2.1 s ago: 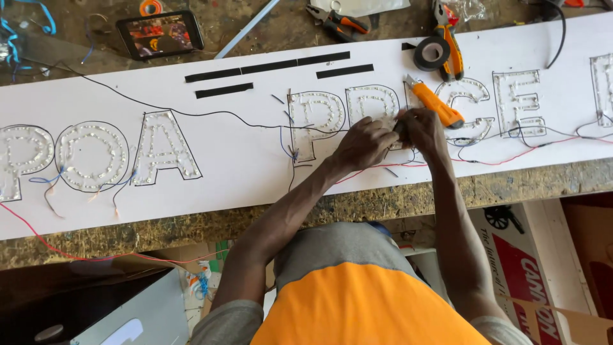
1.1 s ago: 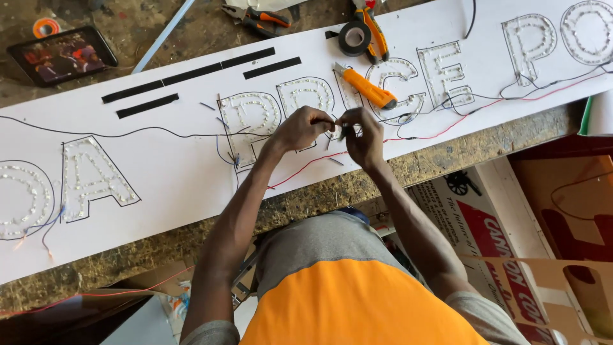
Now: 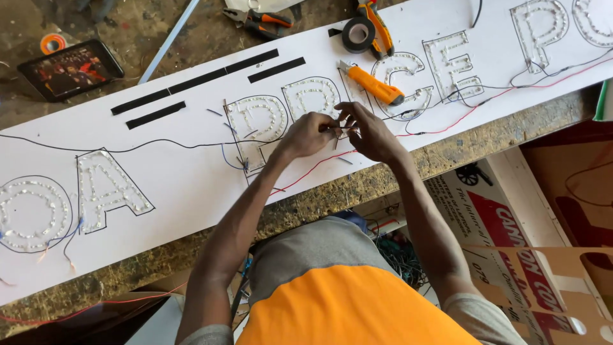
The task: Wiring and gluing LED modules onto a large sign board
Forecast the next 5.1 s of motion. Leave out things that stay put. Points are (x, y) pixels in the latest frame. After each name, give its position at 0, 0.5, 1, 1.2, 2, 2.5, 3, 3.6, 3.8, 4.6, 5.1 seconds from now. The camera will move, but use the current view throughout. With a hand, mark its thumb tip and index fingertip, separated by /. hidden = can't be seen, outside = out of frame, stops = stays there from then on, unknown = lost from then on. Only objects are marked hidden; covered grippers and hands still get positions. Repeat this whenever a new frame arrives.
left hand: (340, 136)/(341, 135) (334, 131)/(341, 132) (340, 136)/(338, 122) (339, 134)/(345, 130) (337, 142)/(338, 135) (339, 135)/(341, 126) (333, 114)/(329, 119) (326, 116)/(315, 96) (323, 135)/(327, 107) (326, 120)/(333, 118) (328, 121)/(332, 127)
right hand: (348, 132)/(338, 108) (341, 124)/(336, 124) (346, 125)/(335, 117) (345, 126)/(335, 119) (341, 134)/(334, 113) (343, 130)/(335, 104) (344, 130)/(339, 117) (337, 130)/(332, 130) (340, 127)/(335, 130) (337, 126)/(334, 127) (335, 130)/(337, 121)

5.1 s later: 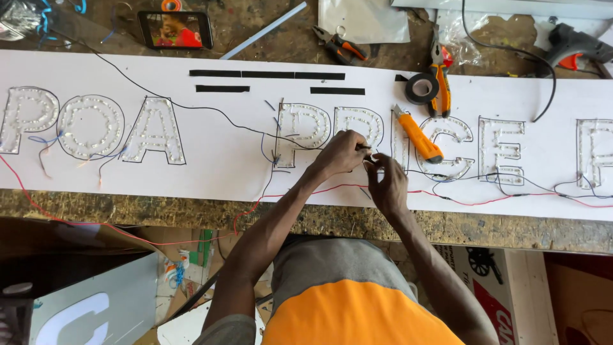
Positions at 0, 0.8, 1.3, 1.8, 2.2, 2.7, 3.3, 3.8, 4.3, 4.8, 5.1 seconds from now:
left hand: (365, 152)/(366, 159) (351, 168)/(371, 148) (362, 166)/(371, 167) (366, 156)/(363, 161) (358, 161)/(355, 167) (354, 161)/(358, 134) (360, 166)/(365, 168) (359, 165)/(359, 169) (363, 161)/(365, 163) (356, 160)/(354, 161) (357, 155)/(353, 159)
right hand: (368, 163)/(373, 156) (366, 163)/(362, 162) (371, 165)/(363, 159) (367, 166)/(364, 167) (361, 166)/(364, 158) (363, 164)/(357, 163) (367, 161)/(365, 171) (370, 165)/(363, 175) (367, 165)/(362, 168) (366, 166)/(365, 175) (360, 165)/(360, 169)

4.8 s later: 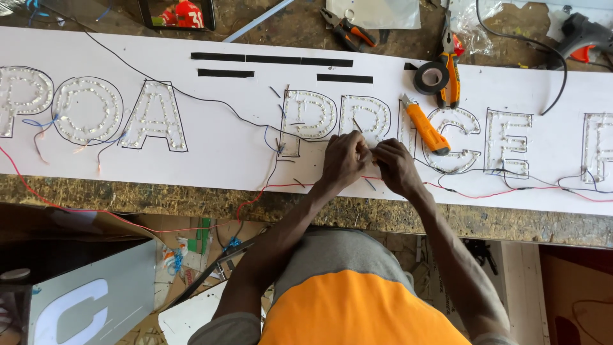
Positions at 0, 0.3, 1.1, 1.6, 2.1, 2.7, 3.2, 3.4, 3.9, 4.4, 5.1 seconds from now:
short strip of black electrical tape: (225, 73) (225, 73) (225, 73) (225, 73) (225, 73) (225, 73) (220, 72) (213, 72) (245, 98) (284, 130) (433, 200)
thin black wire: (351, 147) (338, 150) (333, 146) (334, 147) (336, 146) (334, 147) (321, 138) (313, 136) (324, 137) (346, 147) (346, 147)
left hand: (364, 149)/(363, 149) (367, 144)/(362, 148) (358, 158)/(360, 158) (361, 151)/(363, 154) (367, 150)/(368, 150) (365, 160)/(358, 157) (253, 78)/(245, 72) (243, 72)/(240, 74) (233, 86)/(234, 90) (275, 125)/(276, 130) (404, 177)/(404, 170)
right hand: (374, 154)/(373, 164) (368, 154)/(368, 157) (367, 156)/(369, 160) (371, 154)/(373, 163) (371, 155)/(370, 156) (367, 162)/(365, 156) (293, 132)/(288, 117) (280, 129)/(277, 116) (264, 124)/(272, 91) (278, 138)/(283, 133) (436, 194)/(435, 194)

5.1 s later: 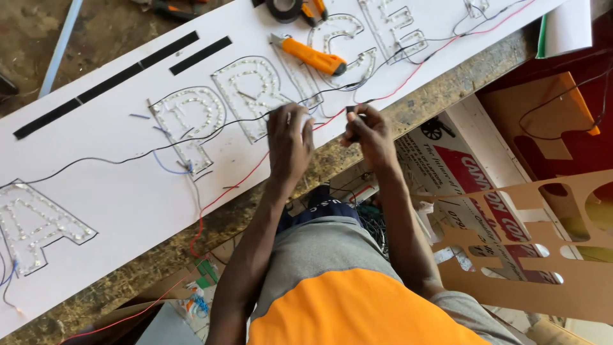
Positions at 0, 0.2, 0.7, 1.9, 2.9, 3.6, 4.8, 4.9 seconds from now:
short strip of black electrical tape: (351, 123) (356, 126) (336, 110) (317, 99) (318, 93) (305, 81) (325, 82) (326, 76)
thin black wire: (268, 114) (268, 114) (272, 108) (277, 101) (284, 104) stops
left hand: (313, 119)/(308, 112) (312, 110)/(304, 101) (312, 105)/(311, 102) (303, 93)/(312, 93) (305, 107)/(317, 100) (298, 109)/(309, 98) (306, 106)/(319, 100) (310, 102)/(320, 91)
right hand: (351, 115)/(351, 115) (352, 119)/(352, 121) (331, 107)/(328, 110) (322, 107)/(316, 114) (315, 83)/(313, 86) (330, 103)/(326, 55) (322, 71)/(328, 76) (321, 62)/(325, 77)

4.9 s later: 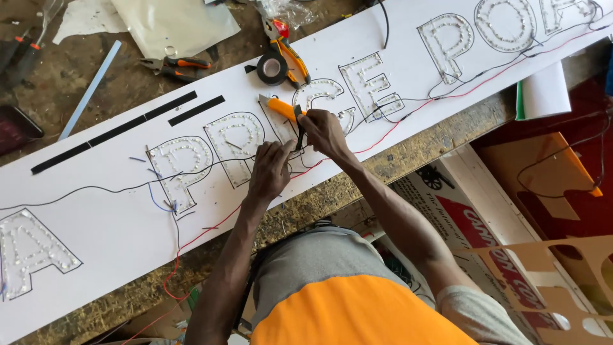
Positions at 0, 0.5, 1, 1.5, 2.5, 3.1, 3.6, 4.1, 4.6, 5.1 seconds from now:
short strip of black electrical tape: (300, 132) (295, 139) (294, 144) (296, 140) (299, 143) (297, 146) (301, 153) (292, 149) (297, 138) (298, 143)
left hand: (286, 154)/(296, 144) (288, 150)/(295, 148) (287, 147)/(295, 147) (292, 152)/(293, 133) (299, 151)/(298, 151) (300, 154)/(297, 153) (299, 151)/(305, 157) (288, 145)/(295, 144) (307, 152)/(295, 139) (299, 151)/(293, 151)
right hand: (298, 120)/(302, 132) (309, 149)/(297, 130) (298, 143)/(295, 145) (289, 124)/(294, 136) (298, 142)/(299, 136) (292, 143)/(289, 142) (308, 145)/(297, 121) (296, 147)/(294, 144) (297, 130)/(296, 134) (306, 116)/(306, 130)

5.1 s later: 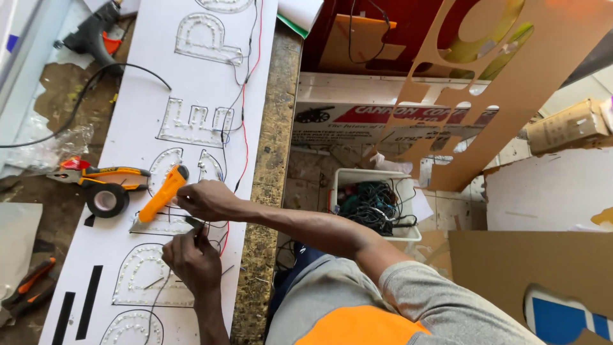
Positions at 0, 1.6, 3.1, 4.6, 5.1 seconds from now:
short strip of black electrical tape: (193, 223) (183, 227) (193, 238) (183, 234) (171, 231)
thin black wire: (190, 241) (189, 240) (182, 255) (175, 256) (169, 253)
left hand: (200, 229)/(198, 232) (197, 226)/(189, 233) (184, 239)/(190, 233) (184, 237)/(177, 232) (162, 230)/(172, 233)
right hand: (175, 201)/(189, 207) (181, 235)/(175, 233) (192, 235)/(178, 235) (181, 224)/(166, 231) (177, 225)/(162, 230)

